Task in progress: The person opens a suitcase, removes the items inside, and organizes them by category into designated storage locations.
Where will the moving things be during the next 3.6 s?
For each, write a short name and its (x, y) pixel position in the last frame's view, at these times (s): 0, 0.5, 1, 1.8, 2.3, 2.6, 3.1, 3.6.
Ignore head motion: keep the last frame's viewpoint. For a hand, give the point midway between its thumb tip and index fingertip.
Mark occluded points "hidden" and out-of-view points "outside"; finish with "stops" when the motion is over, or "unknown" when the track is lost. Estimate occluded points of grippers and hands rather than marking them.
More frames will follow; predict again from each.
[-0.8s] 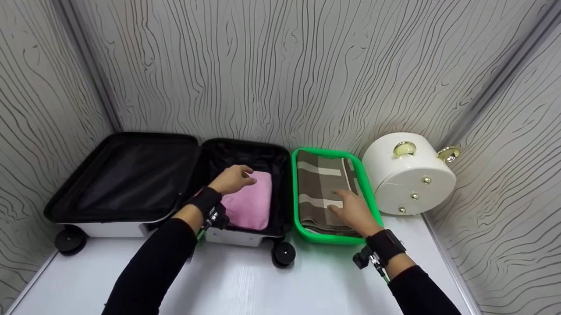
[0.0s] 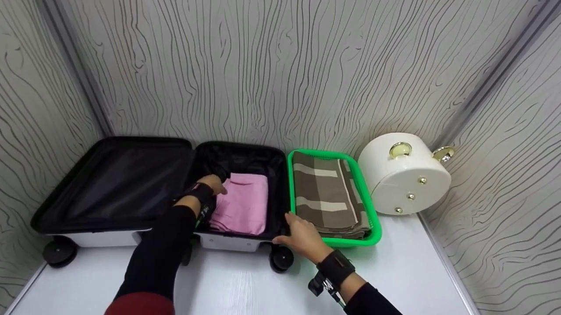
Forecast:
pink folded cloth: (241, 204) (244, 204) (247, 204) (245, 200) (244, 201) (245, 201) (268, 176) hidden
right hand: (287, 234) (286, 234) (286, 234) (274, 213) (262, 220) (267, 200) (281, 164) unknown

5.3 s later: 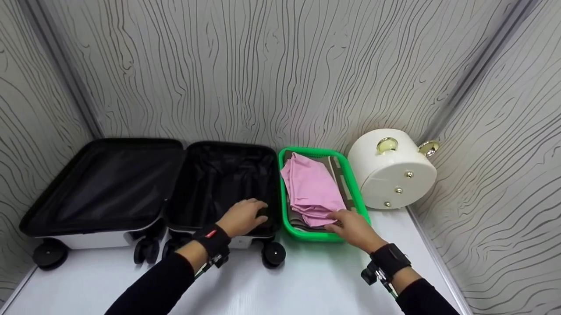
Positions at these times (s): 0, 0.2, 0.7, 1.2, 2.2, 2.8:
white suitcase with black lining: (167, 192) (167, 192) (166, 194) (159, 208) (155, 216) hidden
left hand: (274, 219) (258, 226) (236, 242) (235, 259) (94, 273) unknown
right hand: (333, 230) (332, 242) (334, 243) (312, 246) (283, 255) unknown

